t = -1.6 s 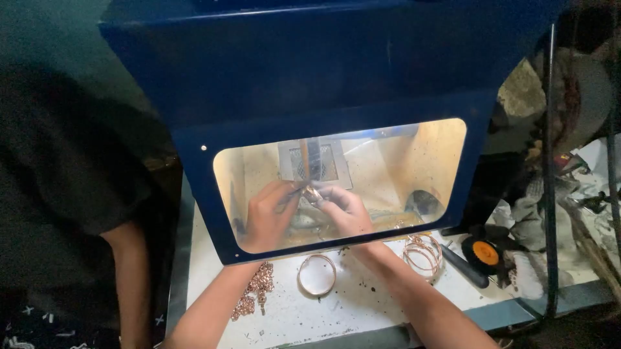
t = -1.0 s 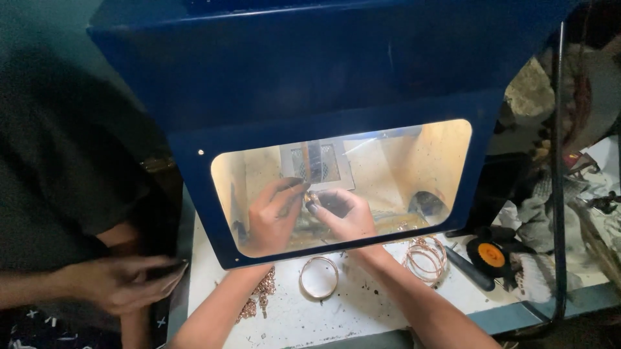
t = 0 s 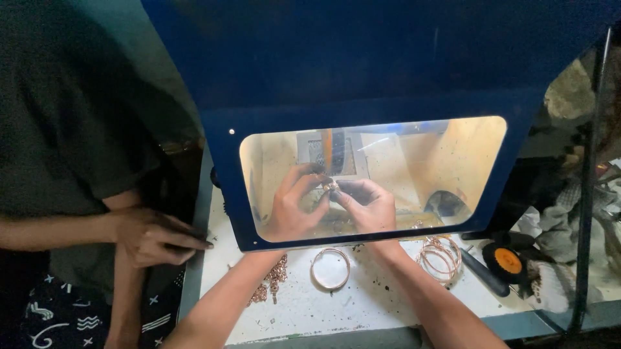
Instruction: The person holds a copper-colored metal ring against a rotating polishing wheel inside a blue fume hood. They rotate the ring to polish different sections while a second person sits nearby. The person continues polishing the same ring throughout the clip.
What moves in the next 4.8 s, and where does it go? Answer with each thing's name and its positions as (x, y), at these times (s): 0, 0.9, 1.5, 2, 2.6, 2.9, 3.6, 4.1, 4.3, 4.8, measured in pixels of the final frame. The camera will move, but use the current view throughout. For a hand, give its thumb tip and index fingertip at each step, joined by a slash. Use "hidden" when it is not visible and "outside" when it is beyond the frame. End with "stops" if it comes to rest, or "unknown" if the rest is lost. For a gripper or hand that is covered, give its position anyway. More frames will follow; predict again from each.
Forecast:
left hand: (330, 194)/(328, 180) (333, 195)/(332, 189) (330, 181)/(321, 172) (330, 179)/(320, 166) (327, 177)/(316, 165) (329, 187)/(322, 180) (329, 181)/(324, 172) (330, 189)/(324, 183) (331, 191)/(328, 186) (329, 179)/(326, 174)
right hand: (328, 191)/(336, 180) (329, 181)/(335, 183) (327, 180)/(327, 175) (329, 180)/(328, 176) (323, 176)/(324, 171) (323, 187)/(323, 177) (326, 179)/(326, 176) (319, 186)/(321, 179) (324, 189)/(324, 183) (327, 179)/(328, 179)

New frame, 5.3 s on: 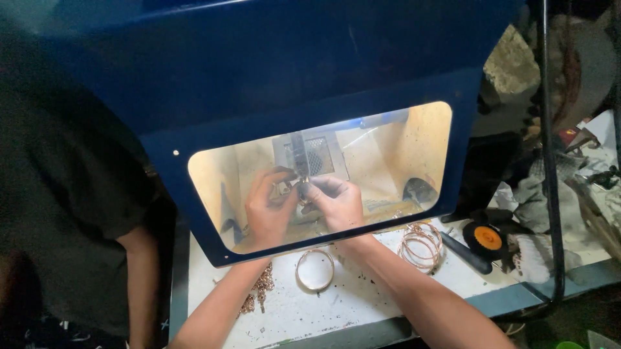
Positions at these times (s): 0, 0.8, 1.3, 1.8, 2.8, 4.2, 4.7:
copper bangle: (296, 184) (295, 189) (299, 196) (300, 193) (297, 190) (290, 191) (295, 190)
left hand: (298, 182)/(294, 175) (301, 192)/(284, 180) (285, 192)/(289, 189) (289, 188)/(294, 180) (282, 181)/(286, 172) (284, 178)/(284, 171) (286, 184)/(288, 178)
right hand: (296, 184)/(300, 182) (297, 191)/(296, 184) (308, 194)/(304, 190) (306, 191)/(303, 184) (303, 181)/(299, 175) (297, 189)/(295, 180) (306, 188)/(302, 182)

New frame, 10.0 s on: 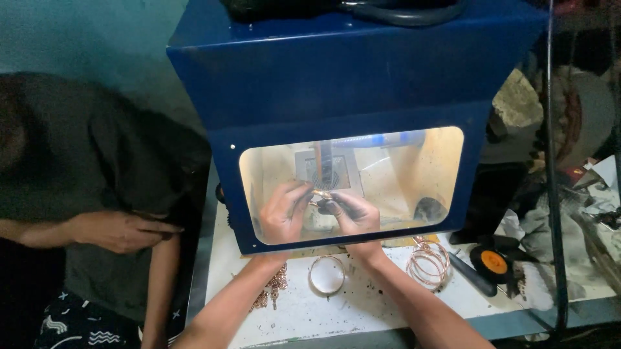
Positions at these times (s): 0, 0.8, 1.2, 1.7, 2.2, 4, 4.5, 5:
copper bangle: (321, 197) (317, 192) (329, 190) stops
bunch of copper chains: (271, 287) (271, 287) (271, 287) (271, 287) (271, 287) outside (35, 316) (59, 321)
left hand: (310, 190)/(313, 185) (303, 185)/(309, 182) (308, 195)/(314, 190) (319, 208)/(320, 204) (310, 245)/(314, 236) (37, 330)/(2, 341) (10, 318)/(30, 317) (28, 325)/(43, 306)

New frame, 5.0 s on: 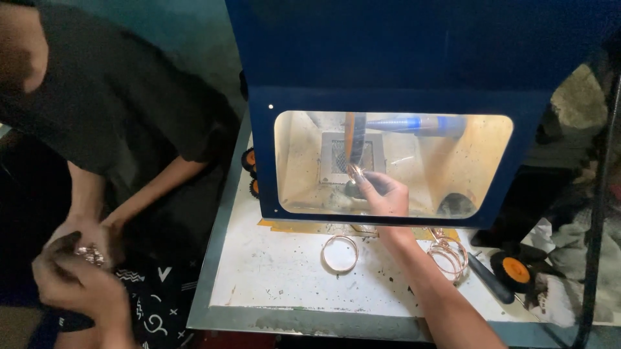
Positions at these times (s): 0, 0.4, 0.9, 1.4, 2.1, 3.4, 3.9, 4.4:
copper bangle: (354, 174) (348, 178) (343, 177) (346, 172) (344, 168) (341, 169) (338, 174) (338, 175)
left hand: (63, 253)/(77, 239) (302, 233)/(306, 217) (337, 174)/(338, 167) (336, 164)/(339, 158) (334, 160)/(338, 155) (330, 158)/(335, 153) (345, 177)/(336, 157) (336, 176)/(335, 159)
right hand: (354, 175)/(351, 175) (355, 178)/(351, 177) (347, 183)/(342, 179) (348, 172)/(349, 166) (347, 174)/(347, 164) (340, 170)/(340, 162) (340, 184)/(339, 179) (341, 183)/(338, 179)

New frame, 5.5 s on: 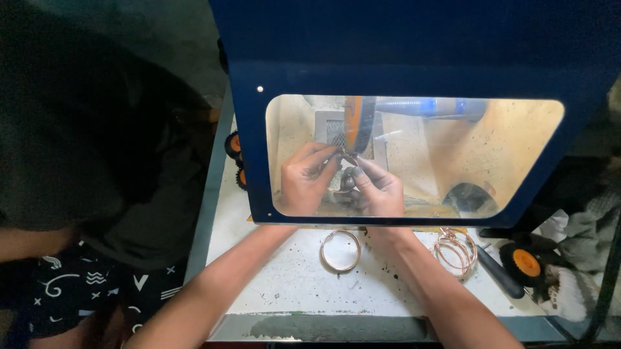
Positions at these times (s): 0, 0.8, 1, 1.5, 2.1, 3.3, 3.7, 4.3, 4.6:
left hand: (338, 154)/(341, 148) (338, 148)/(336, 141) (335, 146)/(333, 140) (338, 150)/(340, 145) (335, 148)/(338, 143) (341, 163)/(338, 142) (344, 163)/(340, 142) (343, 166)/(338, 140) (347, 172)/(340, 141)
right hand: (349, 170)/(347, 157) (362, 161)/(351, 154) (357, 163)/(345, 150) (359, 163)/(349, 150) (356, 166)/(348, 154) (361, 165)/(350, 156) (366, 162)/(355, 154) (363, 164)/(350, 156) (365, 157)/(352, 154)

